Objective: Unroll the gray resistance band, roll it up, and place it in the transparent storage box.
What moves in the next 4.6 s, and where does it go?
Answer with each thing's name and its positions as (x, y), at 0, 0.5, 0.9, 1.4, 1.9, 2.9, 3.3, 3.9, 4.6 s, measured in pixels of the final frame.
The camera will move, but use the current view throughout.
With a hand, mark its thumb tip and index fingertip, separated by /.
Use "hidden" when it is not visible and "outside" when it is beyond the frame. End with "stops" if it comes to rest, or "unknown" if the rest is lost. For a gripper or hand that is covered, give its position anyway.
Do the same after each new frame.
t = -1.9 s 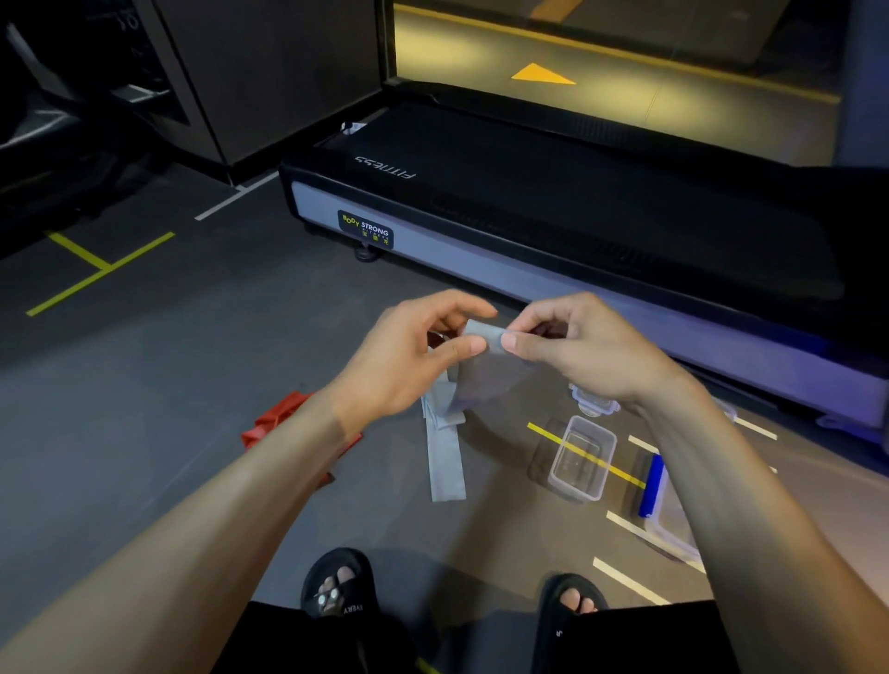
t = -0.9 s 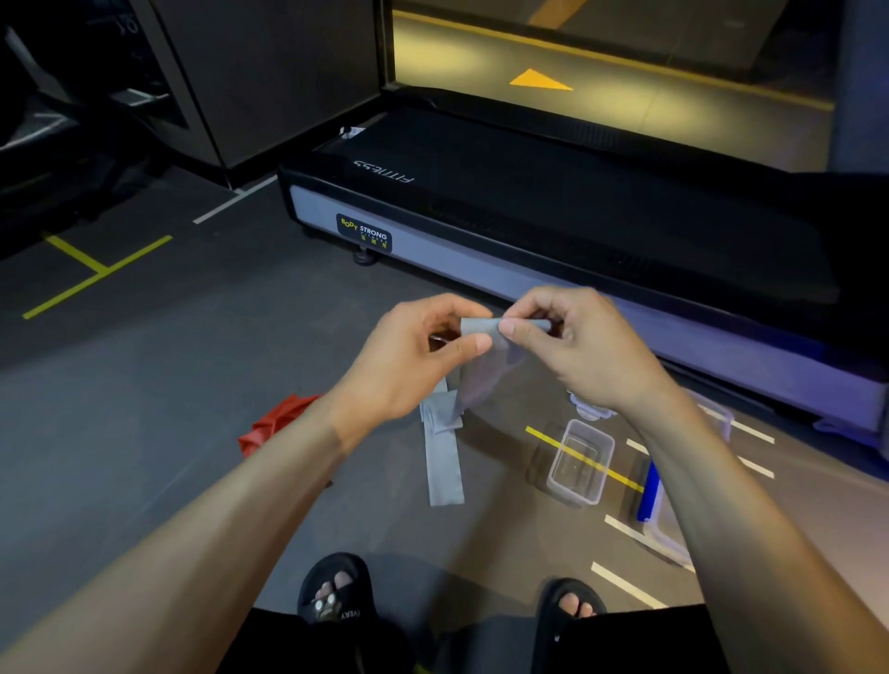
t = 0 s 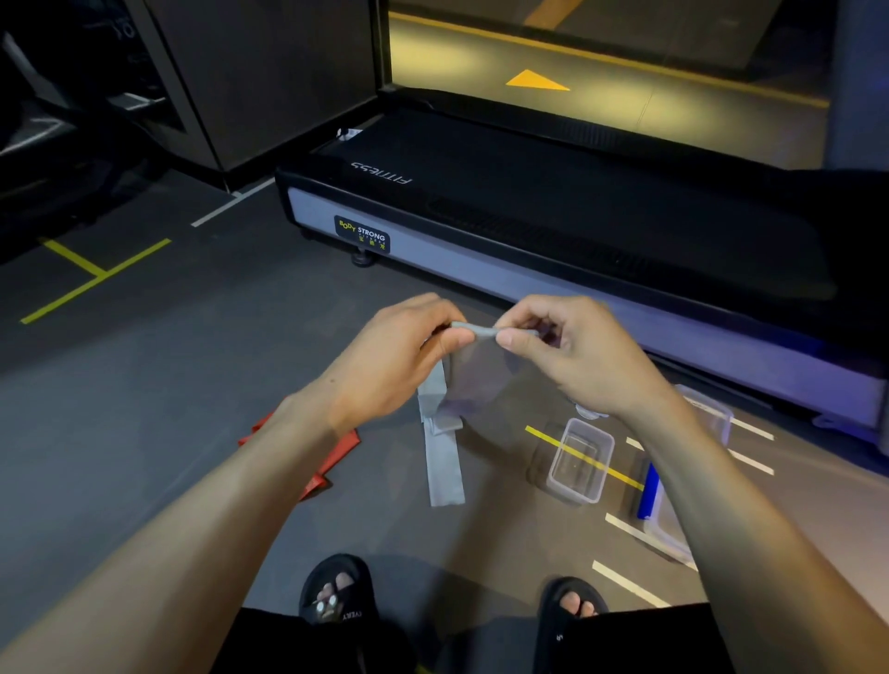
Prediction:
left hand: (466, 329)/(460, 338) (479, 347)/(479, 323) (474, 344)/(471, 338) (486, 330)/(476, 336) (488, 330)/(476, 328) (487, 347)/(480, 333) (494, 336)/(482, 332) (489, 335)/(479, 319) (484, 344)/(484, 318)
right hand: (500, 338)/(499, 341) (506, 326)/(501, 340) (502, 328)/(496, 329) (507, 318)/(498, 325) (507, 318)/(495, 332) (496, 343)/(491, 344) (500, 339)/(491, 346) (493, 343)/(475, 337) (487, 354)/(487, 336)

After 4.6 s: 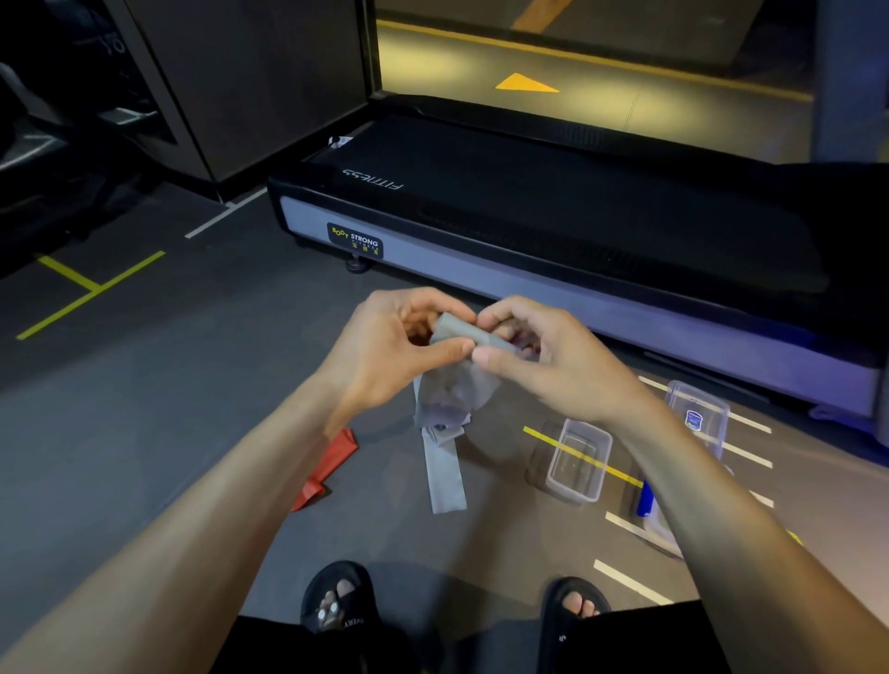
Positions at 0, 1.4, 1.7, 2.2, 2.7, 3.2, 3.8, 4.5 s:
left hand: (473, 346)/(472, 320) (478, 332)/(472, 313) (480, 335)/(471, 311) (475, 332)/(462, 330) (481, 330)/(468, 321) (482, 339)/(469, 328) (471, 335)/(469, 319) (473, 340)/(471, 317)
right hand: (475, 355)/(476, 338) (495, 321)/(485, 330) (494, 324)/(478, 337) (484, 348)/(467, 335) (489, 339)/(463, 342) (489, 337)/(478, 338) (489, 331)/(479, 333) (489, 325)/(483, 339)

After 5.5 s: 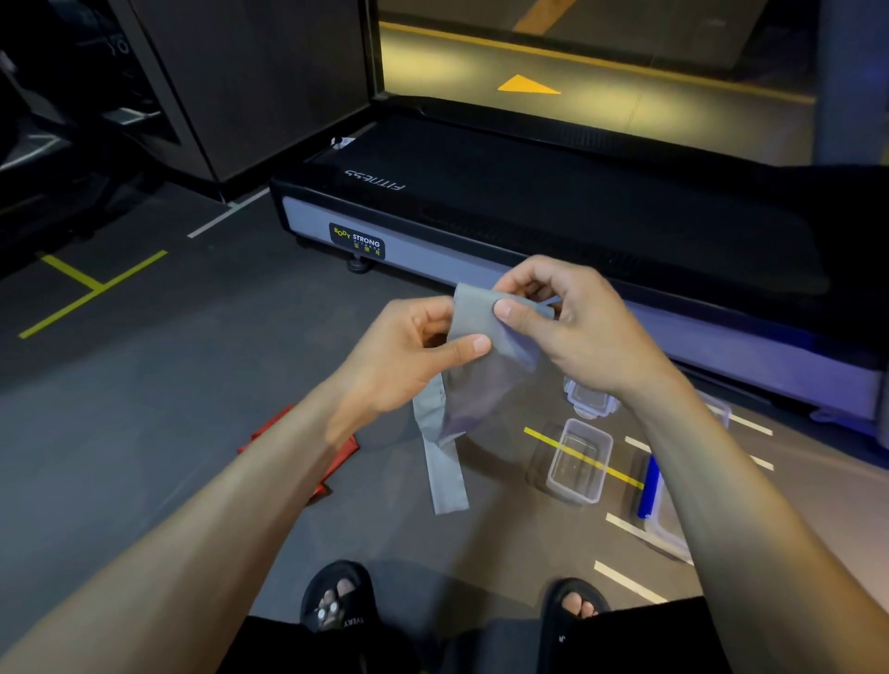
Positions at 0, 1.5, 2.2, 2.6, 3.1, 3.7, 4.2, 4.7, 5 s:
left hand: (480, 341)/(486, 325) (466, 337)/(476, 332) (468, 330)/(478, 344) (466, 319)/(478, 303) (477, 335)/(478, 328) (472, 336)/(473, 331) (472, 341)/(486, 338) (474, 338)/(479, 354) (469, 324)/(479, 350)
right hand: (496, 304)/(495, 301) (489, 304)/(487, 303) (493, 309)/(494, 316) (487, 312)/(474, 331) (480, 309)/(486, 337) (485, 311)/(492, 314) (485, 300)/(492, 304) (495, 296)/(502, 311) (496, 291)/(501, 329)

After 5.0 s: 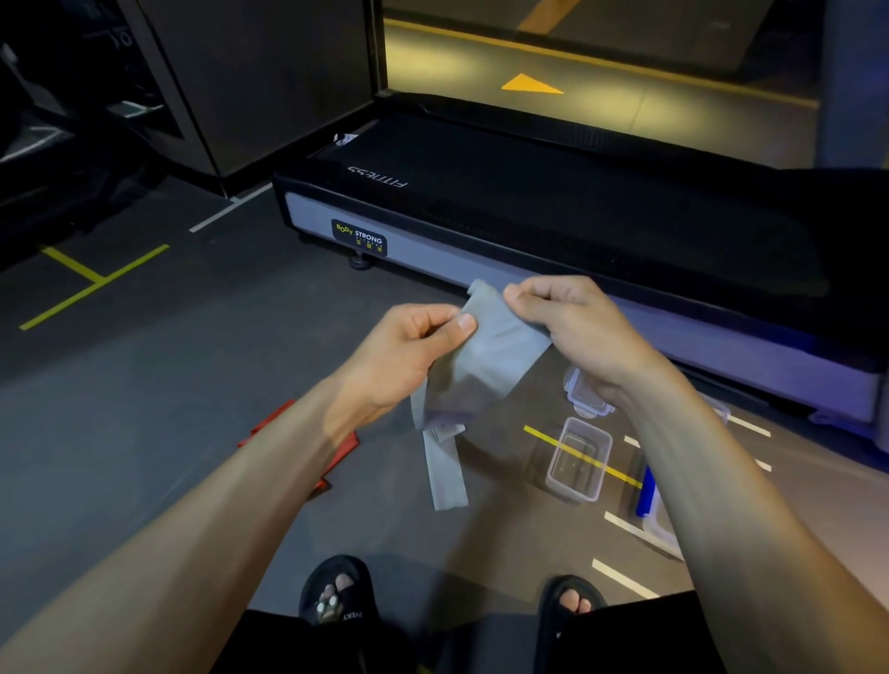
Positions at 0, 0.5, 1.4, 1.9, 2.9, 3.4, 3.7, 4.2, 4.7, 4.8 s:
gray resistance band: (483, 360) (480, 360) (479, 389) (488, 381) (487, 365) (480, 364) (474, 368) (484, 380) (479, 375) (477, 374)
left hand: (474, 319)/(483, 346) (463, 313)/(482, 306) (486, 360)/(477, 366) (481, 352)/(478, 367) (474, 319)/(472, 355) (471, 318)/(478, 346) (463, 321)/(472, 338) (479, 343)/(472, 361) (470, 329)/(469, 348) (470, 329)/(466, 351)
right hand: (501, 287)/(505, 325) (501, 293)/(496, 338) (487, 333)/(496, 349) (491, 312)/(495, 327) (511, 307)/(516, 314) (497, 306)/(478, 331) (494, 315)/(478, 326) (493, 319)/(484, 317) (496, 309)/(481, 319) (487, 315)/(476, 325)

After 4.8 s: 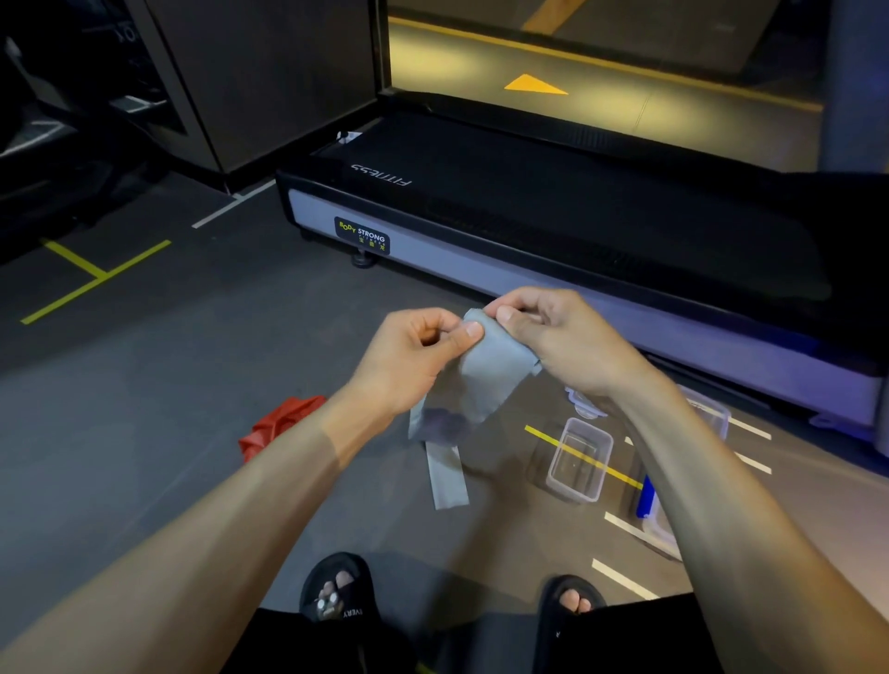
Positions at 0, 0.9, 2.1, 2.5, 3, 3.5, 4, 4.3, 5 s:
left hand: (476, 328)/(472, 349) (493, 354)/(498, 348) (481, 324)/(476, 348) (483, 337)/(483, 341) (481, 335)/(478, 344) (475, 334)/(474, 330) (474, 335)/(478, 329) (475, 347)/(479, 338) (473, 337)/(477, 331)
right hand: (494, 314)/(482, 323) (506, 307)/(497, 296) (495, 311)/(486, 307) (503, 313)/(491, 299) (495, 328)/(483, 315) (502, 312)/(483, 307) (484, 338)/(475, 326) (494, 313)/(482, 302) (505, 300)/(492, 302)

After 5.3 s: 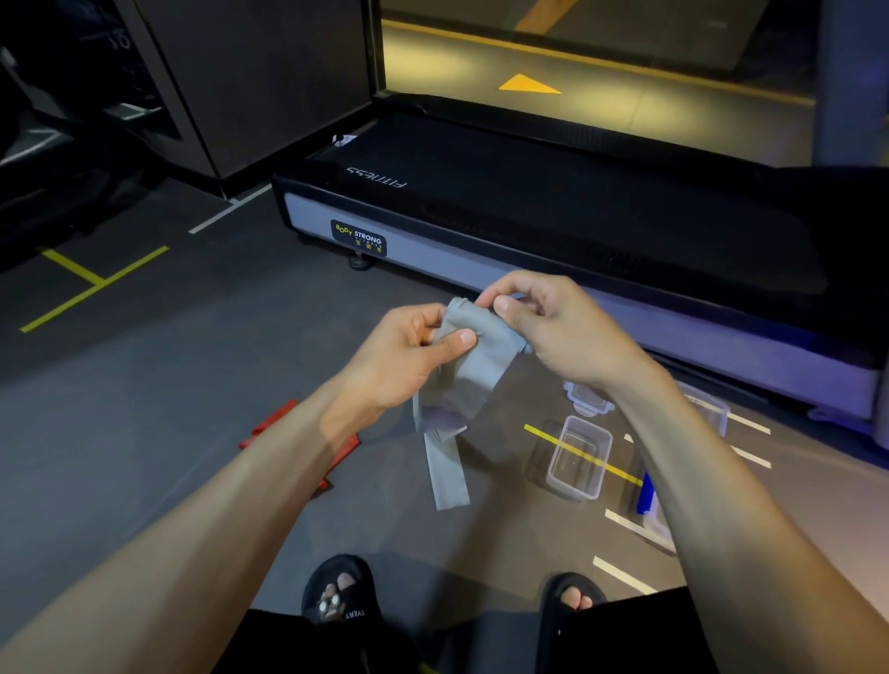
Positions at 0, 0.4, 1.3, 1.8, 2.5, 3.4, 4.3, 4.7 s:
right hand: (498, 303)/(484, 314) (476, 321)/(477, 315) (486, 314)/(471, 324) (469, 329)/(476, 320) (483, 301)/(487, 301) (492, 318)/(488, 303) (485, 318)/(482, 329) (491, 308)/(492, 310)

